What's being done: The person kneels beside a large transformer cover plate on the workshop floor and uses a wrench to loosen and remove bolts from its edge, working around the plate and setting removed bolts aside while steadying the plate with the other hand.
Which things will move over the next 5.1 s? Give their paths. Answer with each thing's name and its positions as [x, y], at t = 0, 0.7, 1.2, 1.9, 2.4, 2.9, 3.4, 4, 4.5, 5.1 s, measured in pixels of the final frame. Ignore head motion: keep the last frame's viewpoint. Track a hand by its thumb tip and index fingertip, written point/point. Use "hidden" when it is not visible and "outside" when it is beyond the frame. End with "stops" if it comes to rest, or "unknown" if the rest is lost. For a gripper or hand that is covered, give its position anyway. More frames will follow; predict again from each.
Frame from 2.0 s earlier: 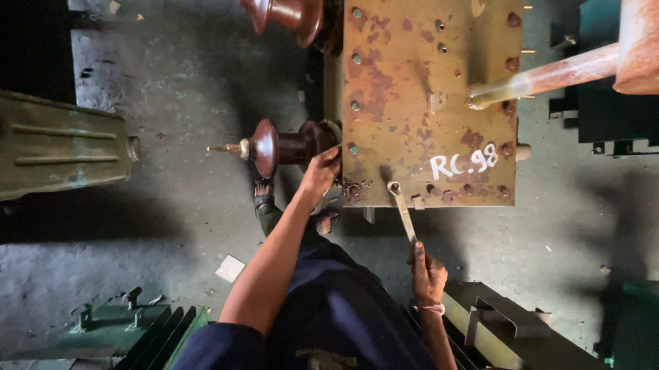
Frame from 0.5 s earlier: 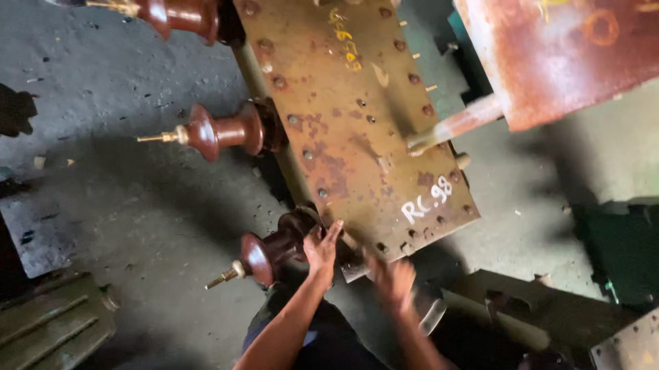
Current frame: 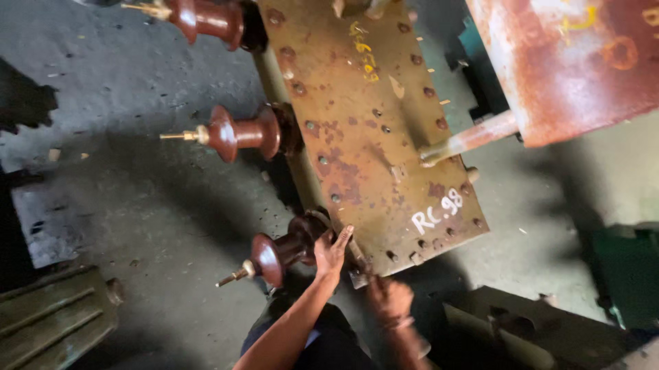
long ring spanner: [375, 280] [367, 281] [381, 247] [376, 264] [373, 276] [403, 266] [405, 244] [396, 221] [386, 263] [396, 235]
left hand: [350, 228]/[342, 227] [353, 229]/[343, 230] [331, 222]/[348, 215] [362, 210]/[346, 214] [352, 226]/[345, 227] [349, 230]/[345, 238] [345, 236]/[343, 235] [339, 237]/[332, 242] [332, 238]/[331, 234] [328, 236]/[326, 230]
right hand: [373, 262]/[383, 257] [377, 267]/[376, 257] [377, 236]/[379, 231] [371, 225]/[375, 221] [370, 267]/[378, 271] [374, 264]/[392, 269] [378, 249]/[399, 250] [380, 230]/[396, 222] [360, 261]/[383, 270] [385, 242]/[415, 240]

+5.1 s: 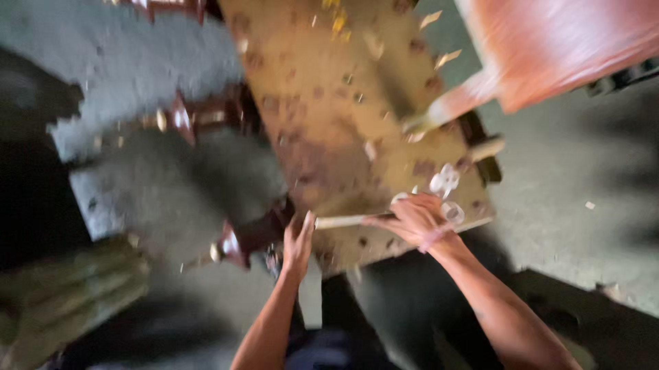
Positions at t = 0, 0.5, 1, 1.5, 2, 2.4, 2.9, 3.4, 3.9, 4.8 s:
long ring spanner: [383, 218] [384, 238] [390, 236] [378, 194] [387, 229] [381, 222] [355, 250] [374, 193] [373, 187] [394, 206]
open-ended spanner: hidden hidden [305, 256] [302, 251] [299, 259] hidden hidden hidden [293, 249] [303, 286]
left hand: [310, 219]/[313, 211] [322, 199]/[320, 192] [319, 208]/[323, 198] [313, 201]/[316, 193] [314, 212]/[319, 202] [310, 212]/[316, 207] [310, 189]/[305, 183] [312, 213]/[314, 207] [306, 196]/[308, 189] [317, 253]/[320, 248]
right hand: [369, 226]/[407, 224] [379, 237]/[411, 253] [371, 240]/[405, 251] [364, 208]/[399, 196] [358, 243]/[392, 240] [362, 239]/[396, 224] [355, 244]/[378, 250] [364, 210]/[391, 194] [364, 203]/[391, 195] [379, 206]/[411, 207]

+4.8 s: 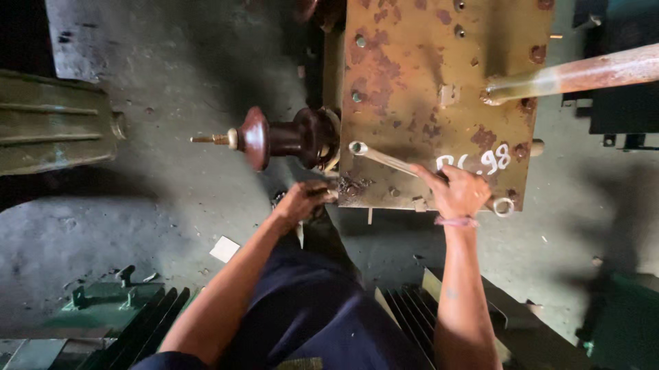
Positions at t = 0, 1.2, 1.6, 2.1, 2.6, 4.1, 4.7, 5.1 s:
long ring spanner: [428, 176] [449, 208] [466, 197] [435, 179] [555, 195] [415, 188] [420, 185] [429, 186]
open-ended spanner: [302, 218] [313, 227] [362, 221] [413, 181] [410, 184] [391, 186] [405, 199] [392, 209]
left hand: [328, 192]/[331, 189] [332, 197]/[336, 194] [342, 198]/[352, 204] [376, 156]/[388, 155] [380, 157]/[389, 154] [365, 159]/[372, 162] [375, 163]/[385, 169] [380, 181]/[386, 174]
right hand: [415, 170]/[443, 184] [456, 208]/[456, 222] [478, 203]/[476, 222] [452, 196]/[471, 209] [509, 203]/[486, 217] [427, 202]/[434, 217] [429, 204]/[437, 213] [437, 205]/[451, 213]

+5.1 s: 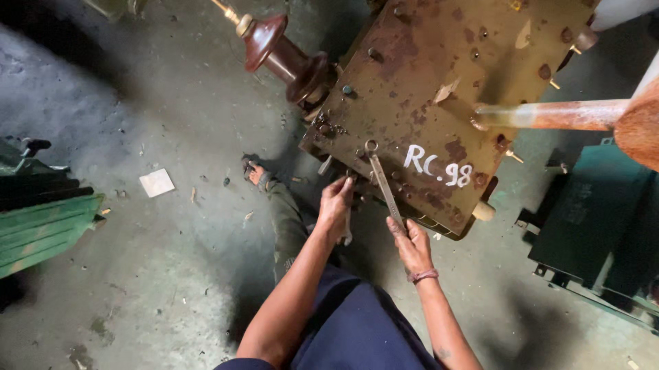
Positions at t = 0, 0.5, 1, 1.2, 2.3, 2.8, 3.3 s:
long ring spanner: [391, 201] [406, 233] [418, 200] [424, 173] [375, 213] [400, 194] [409, 157]
open-ended spanner: [347, 213] [346, 206] [358, 203] [357, 206] [346, 209] stops
left hand: [350, 180]/[358, 178] [351, 171]/[357, 165] [340, 161]/[350, 156] [361, 150]/[353, 151] [350, 147]/[344, 160] [345, 145]/[347, 147] [349, 151]/[340, 149]
right hand: [390, 221]/[398, 237] [405, 244]/[402, 260] [418, 202]/[425, 228] [419, 168]/[435, 176] [375, 195]/[381, 206] [373, 190]/[387, 194] [386, 165]/[405, 175]

